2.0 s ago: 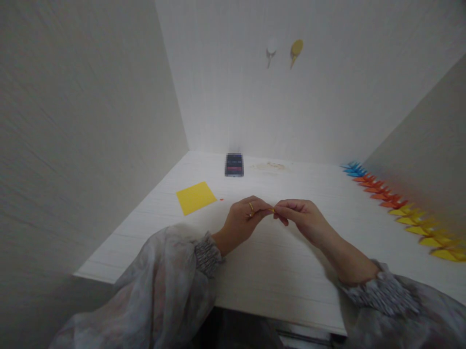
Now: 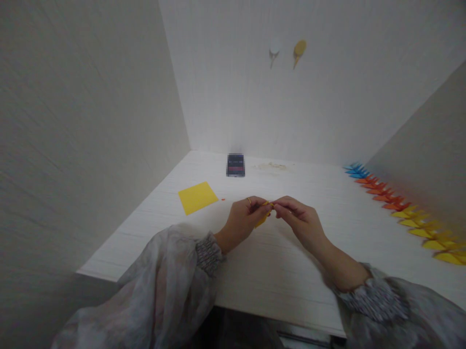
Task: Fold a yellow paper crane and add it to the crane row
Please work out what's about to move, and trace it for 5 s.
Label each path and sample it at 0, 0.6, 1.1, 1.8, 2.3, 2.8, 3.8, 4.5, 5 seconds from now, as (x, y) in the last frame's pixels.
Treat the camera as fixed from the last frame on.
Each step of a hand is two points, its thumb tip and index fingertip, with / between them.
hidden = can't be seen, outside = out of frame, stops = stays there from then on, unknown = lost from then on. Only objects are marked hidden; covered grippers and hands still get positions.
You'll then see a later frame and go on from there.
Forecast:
yellow paper crane: (264, 214) (264, 215) (265, 223) (271, 208) (272, 209) (272, 210) (271, 207) stops
left hand: (271, 207)/(270, 208) (272, 208)/(268, 204) (274, 209)/(273, 211) (267, 209)/(271, 209) (265, 212)/(272, 210) (269, 211)/(272, 210) (268, 206)/(270, 208) (274, 211)/(263, 199) (272, 208)/(261, 198)
right hand: (277, 207)/(272, 209) (278, 210)/(273, 208) (282, 217)/(272, 211) (277, 205)/(274, 211) (272, 213)/(271, 214) (276, 210)/(275, 215) (278, 210)/(274, 212) (278, 205)/(276, 210) (281, 203)/(274, 206)

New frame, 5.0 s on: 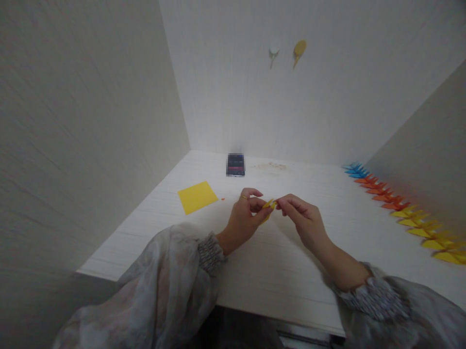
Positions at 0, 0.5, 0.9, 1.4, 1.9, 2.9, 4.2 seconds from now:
yellow paper crane: (269, 207) (272, 209) (272, 205) (278, 202) (278, 210) (281, 220) (279, 216)
left hand: (273, 209)/(262, 198) (278, 215)/(266, 199) (275, 211)/(261, 195) (276, 209)/(268, 208) (278, 213)/(276, 217) (276, 218)/(274, 224) (267, 214)/(263, 222)
right hand: (282, 203)/(275, 206) (281, 206)/(280, 209) (278, 207)/(277, 205) (284, 205)/(284, 208) (290, 201)/(279, 203) (282, 216)/(282, 223) (287, 213)/(287, 222)

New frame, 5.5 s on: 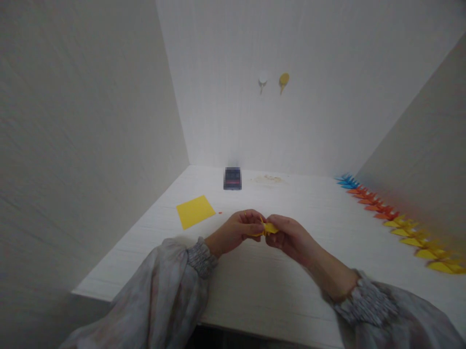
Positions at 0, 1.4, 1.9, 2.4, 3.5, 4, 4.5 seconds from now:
yellow paper crane: (268, 229) (268, 222) (270, 223) (268, 221) (266, 219) (266, 220) (267, 213)
right hand: (271, 218)/(269, 227) (275, 219)/(270, 218) (276, 219)/(269, 223) (277, 215)/(276, 225) (270, 223)/(271, 223) (272, 218)/(277, 225) (273, 217)/(274, 219)

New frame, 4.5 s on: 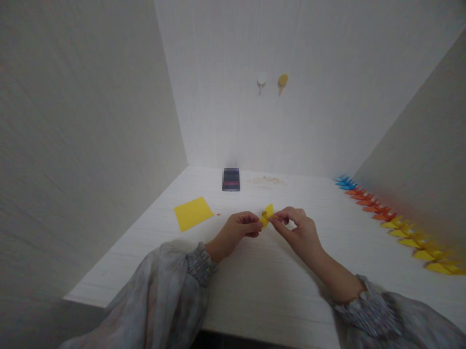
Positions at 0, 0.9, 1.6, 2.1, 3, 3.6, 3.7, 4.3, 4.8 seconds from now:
yellow paper crane: (267, 215) (270, 213) (355, 242) outside (463, 282) stops
left hand: (264, 225)/(260, 225) (266, 236)/(262, 228) (259, 227)/(257, 228) stops
right hand: (273, 219)/(274, 221) (277, 215)/(279, 217) (365, 241)/(361, 242) outside outside outside stops

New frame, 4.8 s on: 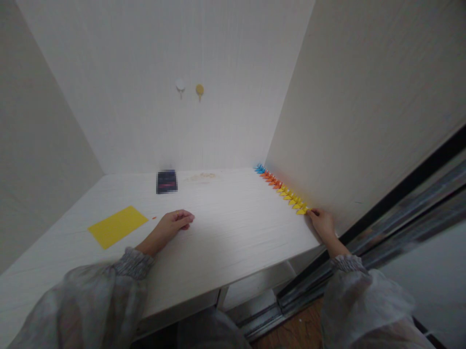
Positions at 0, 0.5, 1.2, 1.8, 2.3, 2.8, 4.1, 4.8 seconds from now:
yellow paper sheet: (118, 226) (118, 226) (118, 226) (118, 226) (118, 226) (118, 226) (138, 219) (141, 220)
stack of yellow paper: (118, 226) (118, 226) (118, 226) (118, 226) (118, 226) (118, 226) (139, 222) (141, 223)
left hand: (194, 218)/(194, 220) (193, 218)/(193, 220) (194, 218)/(194, 220) (193, 218)/(193, 220) (194, 216)/(193, 219) (184, 214)/(184, 218) (158, 225)/(156, 219) (153, 226)/(149, 231)
right hand: (309, 211)/(308, 211) (309, 211)/(308, 211) (309, 211)/(309, 212) (309, 211)/(310, 211) (274, 188)/(271, 189) (188, 204)/(185, 206) (185, 222)/(183, 225) (185, 223)/(182, 227)

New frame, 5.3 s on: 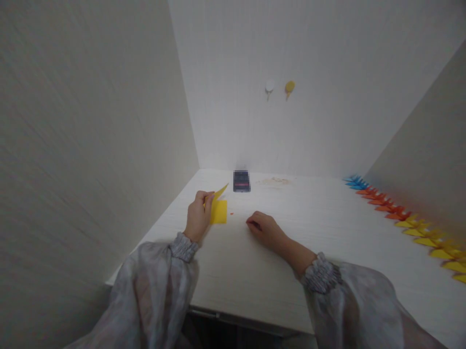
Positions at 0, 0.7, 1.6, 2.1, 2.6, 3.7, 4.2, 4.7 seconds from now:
yellow paper sheet: (218, 195) (241, 206) (244, 218) (244, 220) (244, 219) (250, 225) (249, 225) (251, 228)
left hand: (214, 198)/(214, 196) (251, 217)/(248, 204) (251, 219)/(246, 205) (248, 213)/(245, 208) (248, 213)/(246, 209) (251, 216)/(249, 214) (247, 211)/(247, 214) (251, 221)/(249, 223)
right hand: (250, 224)/(246, 224) (259, 218)/(253, 214) (256, 216)/(256, 213) (256, 215)/(259, 217) (256, 215)/(259, 217) (260, 211)/(260, 214) (261, 210)/(260, 213) (258, 214)/(258, 217)

